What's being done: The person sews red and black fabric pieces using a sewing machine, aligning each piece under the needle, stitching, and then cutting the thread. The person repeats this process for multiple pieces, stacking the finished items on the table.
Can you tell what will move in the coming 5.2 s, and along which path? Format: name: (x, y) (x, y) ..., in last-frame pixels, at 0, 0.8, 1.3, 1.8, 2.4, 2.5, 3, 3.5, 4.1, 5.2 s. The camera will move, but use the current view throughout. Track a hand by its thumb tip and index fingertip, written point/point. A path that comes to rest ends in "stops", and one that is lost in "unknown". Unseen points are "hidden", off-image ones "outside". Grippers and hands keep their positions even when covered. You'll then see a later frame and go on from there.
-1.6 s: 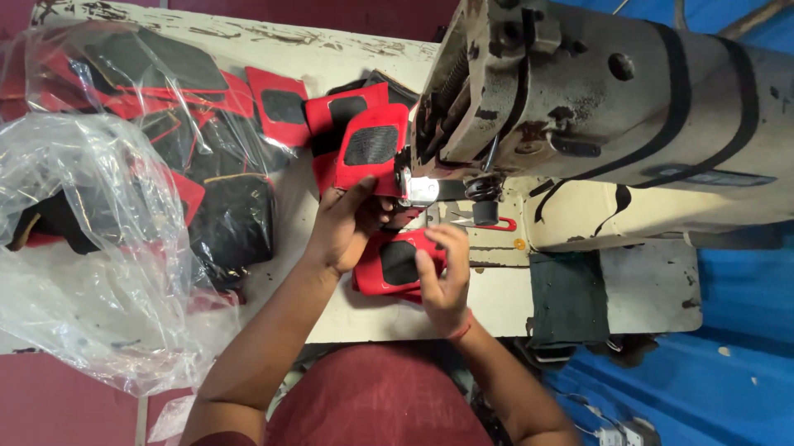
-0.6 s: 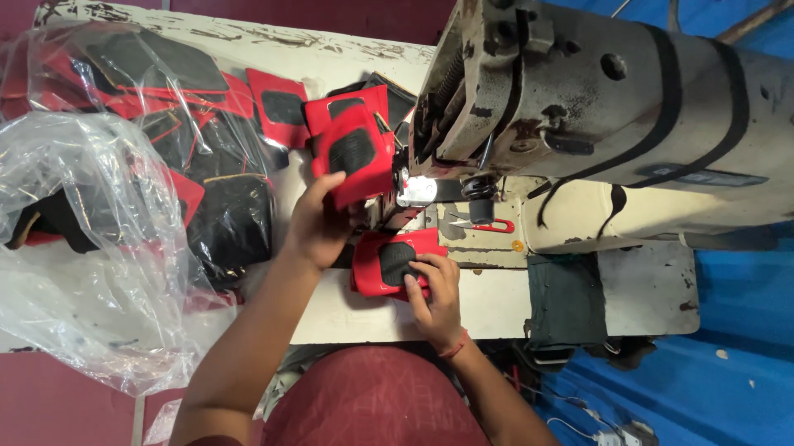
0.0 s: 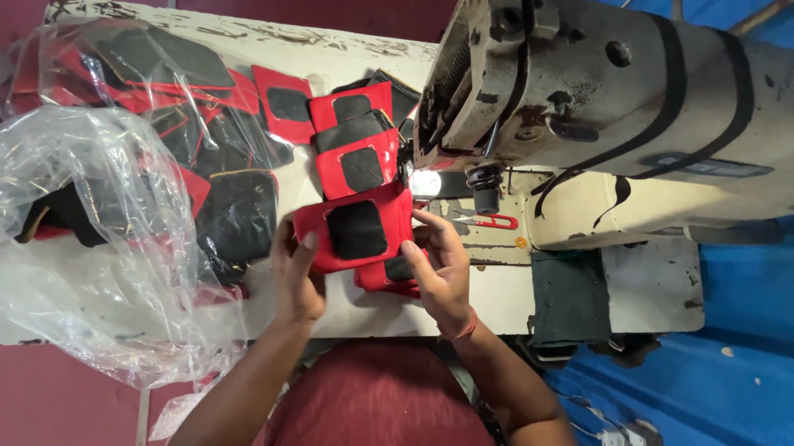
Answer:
red fabric piece with black patch: (355, 229) (360, 224) (357, 197) (354, 179) (352, 178) (353, 182) (255, 212) (227, 241) (201, 273) (196, 274)
red thread snips: (488, 221) (488, 221) (488, 221) (488, 221) (488, 221) (488, 221) (488, 221) (474, 218) (494, 248) (313, 265)
left hand: (320, 237)/(312, 210) (346, 235)/(328, 213) (342, 205)/(328, 187) (340, 184)/(331, 169) (345, 186)/(334, 164) (346, 191)/(334, 167) (255, 221)/(215, 192) (232, 264)/(201, 245) (211, 293)/(186, 283) (213, 291)/(190, 281)
right hand: (406, 245)/(413, 211) (419, 236)/(421, 205) (660, 235)/(690, 222) (638, 242)/(680, 233) outside outside (770, 216)/(774, 198) (489, 225)/(498, 205) (507, 261)/(520, 239) (325, 276)/(322, 279)

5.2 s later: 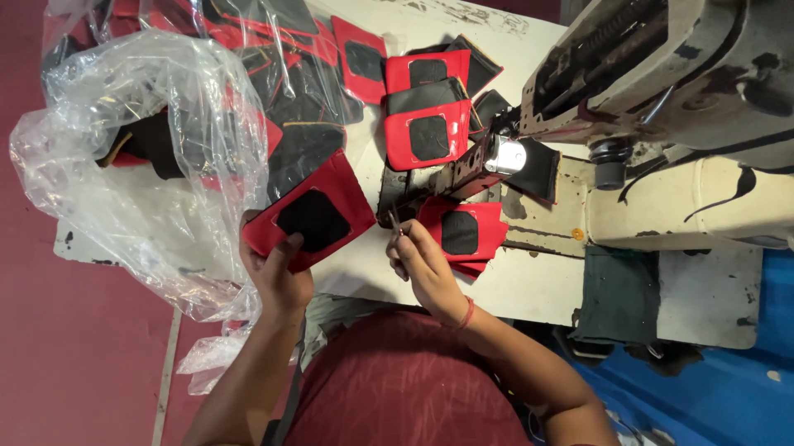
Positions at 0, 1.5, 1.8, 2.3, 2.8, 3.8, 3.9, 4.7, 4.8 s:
red fabric piece with black patch: (311, 217) (527, 113) stops
red thread snips: (397, 228) (520, 275) (524, 272) (522, 272) (679, 297) hidden hidden hidden (578, 240)
left hand: (293, 240)/(271, 227) (500, 150)/(506, 121) (503, 116)/(510, 109) (531, 154)/(509, 140) (495, 180)/(496, 178) (476, 77)/(466, 82) (475, 81)/(464, 78) (459, 168)/(459, 168) (458, 194)/(463, 186)
right hand: (400, 241)/(395, 244) (514, 280)/(496, 280) (513, 276)/(496, 273) (511, 273)/(496, 271) (588, 271)/(569, 225) (478, 165)/(472, 148) (478, 124)/(468, 99) (513, 216)/(513, 190) (541, 218)/(549, 185)

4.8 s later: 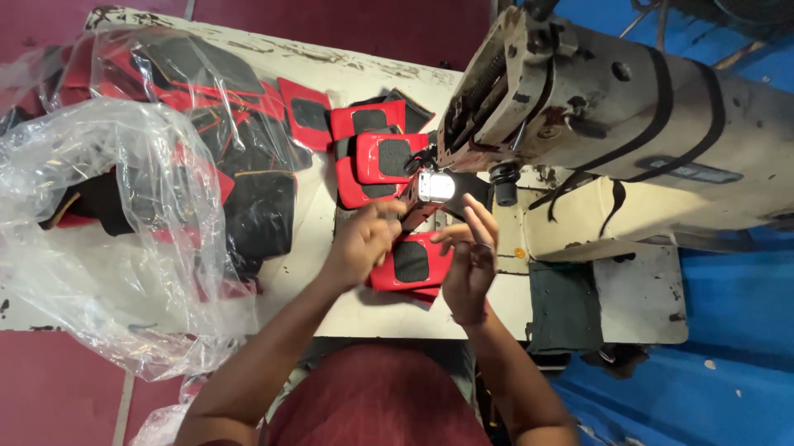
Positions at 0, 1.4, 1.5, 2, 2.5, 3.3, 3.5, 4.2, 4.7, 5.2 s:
red thread snips: (475, 251) (444, 296) (458, 289) (524, 267) (524, 261) (461, 262) (458, 262) (441, 255) (469, 230) (461, 232)
left hand: (395, 226)/(399, 219) (411, 301)/(420, 296) (419, 292)/(429, 291) (494, 349)/(502, 348) (521, 375)/(518, 385) (431, 253)/(438, 239) (424, 235)/(421, 229) (415, 193)/(413, 192) (419, 192)/(417, 189) (415, 200)/(412, 192)
right hand: (463, 239)/(464, 210) (431, 305)/(422, 284) (452, 294)/(445, 285) (501, 265)/(503, 264) (502, 259)/(502, 257) (444, 251)/(450, 250) (442, 257)/(444, 260) (432, 260)/(429, 247) (458, 209)/(453, 196) (442, 213)/(444, 210)

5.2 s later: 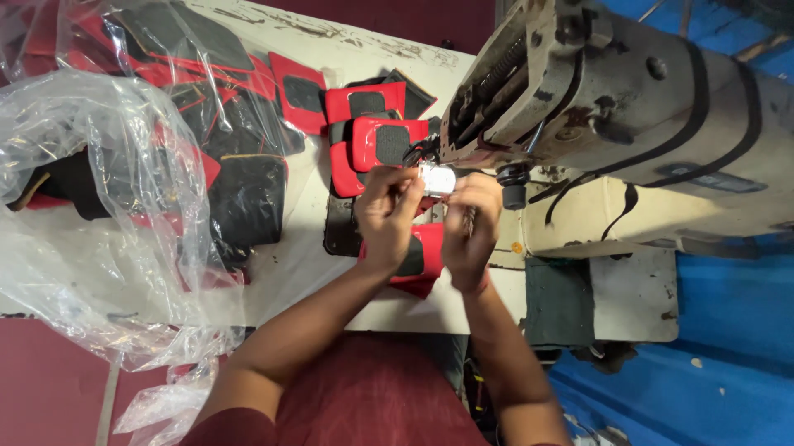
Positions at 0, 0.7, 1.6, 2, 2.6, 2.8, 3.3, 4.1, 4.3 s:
red fabric piece with black patch: (411, 254) (411, 254) (411, 262) (424, 235) (381, 191) (388, 159) (387, 158) (394, 148) (394, 150)
red thread snips: (470, 221) (484, 244) (510, 229) stops
left hand: (420, 184)/(416, 175) (409, 204)/(413, 174) (424, 338)/(432, 320) (420, 323)/(429, 270) (392, 221)/(416, 222) (396, 191)/(407, 188) (387, 188)/(396, 187) (390, 170)/(395, 175) (390, 170)/(394, 175)
right hand: (448, 198)/(451, 195) (476, 243)/(478, 229) (437, 248)/(448, 242) (460, 223)/(476, 222) (435, 242)/(440, 229) (435, 251)/(438, 239) (424, 264)/(424, 256) (449, 260)/(448, 256) (435, 263)/(436, 260)

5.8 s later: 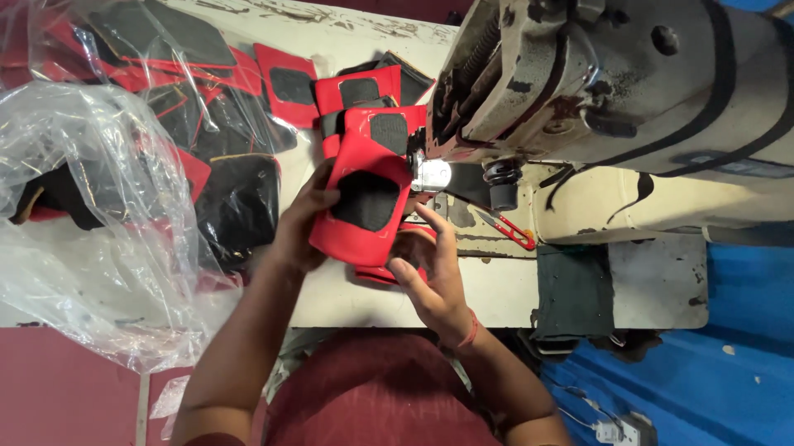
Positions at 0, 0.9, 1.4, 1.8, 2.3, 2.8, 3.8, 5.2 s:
red fabric piece with black patch: (363, 201) (380, 219) (380, 205) (382, 204) (421, 222) (459, 210) (457, 197) (434, 151)
left hand: (336, 193)/(351, 156) (366, 209)/(368, 177) (368, 194)/(368, 164) (368, 192)/(366, 162) (369, 177)/(384, 166) (411, 219)/(408, 182) (406, 201)/(405, 172) (404, 176)/(406, 150)
right hand: (397, 263)/(418, 207) (404, 262)/(412, 214) (406, 243)/(414, 197) (409, 239)/(415, 192) (470, 224)/(479, 188) (482, 225)/(495, 191) (479, 211)/(496, 175) (481, 166)/(503, 153)

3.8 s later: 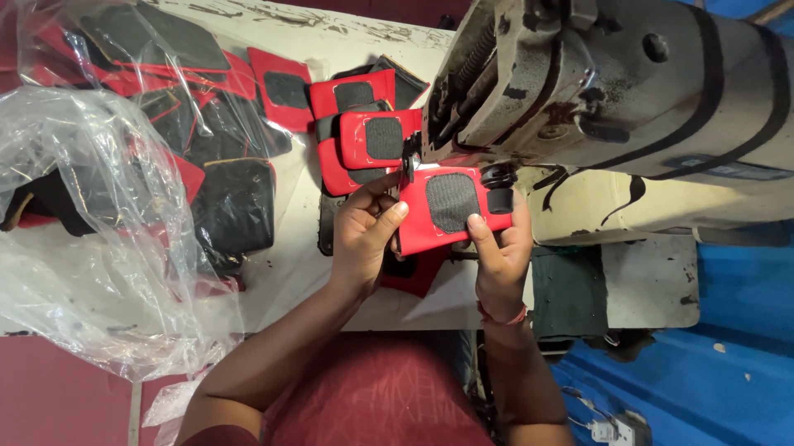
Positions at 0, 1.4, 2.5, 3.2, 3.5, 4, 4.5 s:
red fabric piece with black patch: (453, 203) (430, 156) (423, 122) (390, 116) (377, 123) (374, 120) (381, 128)
left hand: (402, 207)/(401, 178) (400, 183)/(402, 156) (402, 193)/(397, 190) (382, 153)/(397, 150) (368, 163)/(390, 174) (366, 160)/(378, 168) (356, 145)/(382, 149)
right hand: (475, 217)/(492, 182) (476, 171)/(498, 159) (475, 155)/(488, 147) (462, 193)/(461, 178) (420, 224)/(428, 195) (422, 262)/(424, 247) (420, 263)/(422, 249)

